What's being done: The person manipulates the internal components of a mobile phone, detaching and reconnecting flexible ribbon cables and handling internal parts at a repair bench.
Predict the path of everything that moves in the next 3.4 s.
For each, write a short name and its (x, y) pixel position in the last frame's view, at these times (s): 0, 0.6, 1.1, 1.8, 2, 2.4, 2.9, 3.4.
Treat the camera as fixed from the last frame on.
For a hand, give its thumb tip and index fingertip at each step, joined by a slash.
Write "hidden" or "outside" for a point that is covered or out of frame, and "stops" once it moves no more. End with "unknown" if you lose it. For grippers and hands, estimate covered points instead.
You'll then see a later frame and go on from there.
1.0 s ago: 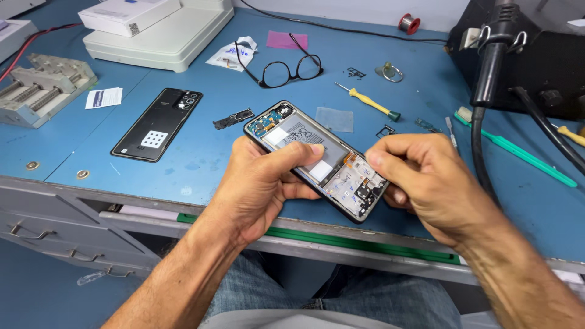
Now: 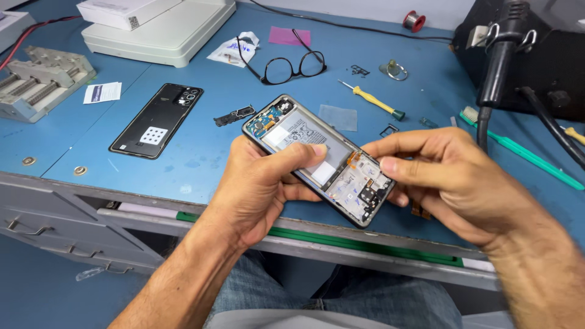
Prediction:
opened smartphone with exposed battery and internals: (319, 161) (321, 166) (329, 166) (337, 169) (340, 172) stops
left hand: (318, 148)/(321, 140) (325, 153)/(329, 145) (329, 152)/(332, 147) (339, 156)/(343, 148) (341, 156)/(343, 150) (342, 157)/(346, 152) (341, 157)/(347, 151) (345, 159)/(351, 152)
right hand: (393, 161)/(370, 163) (381, 159)/(361, 168) (379, 147)/(352, 157) (365, 144)/(353, 157) (349, 122)/(336, 156) (356, 139)/(346, 161) (359, 139)/(343, 150) (357, 139)/(337, 146)

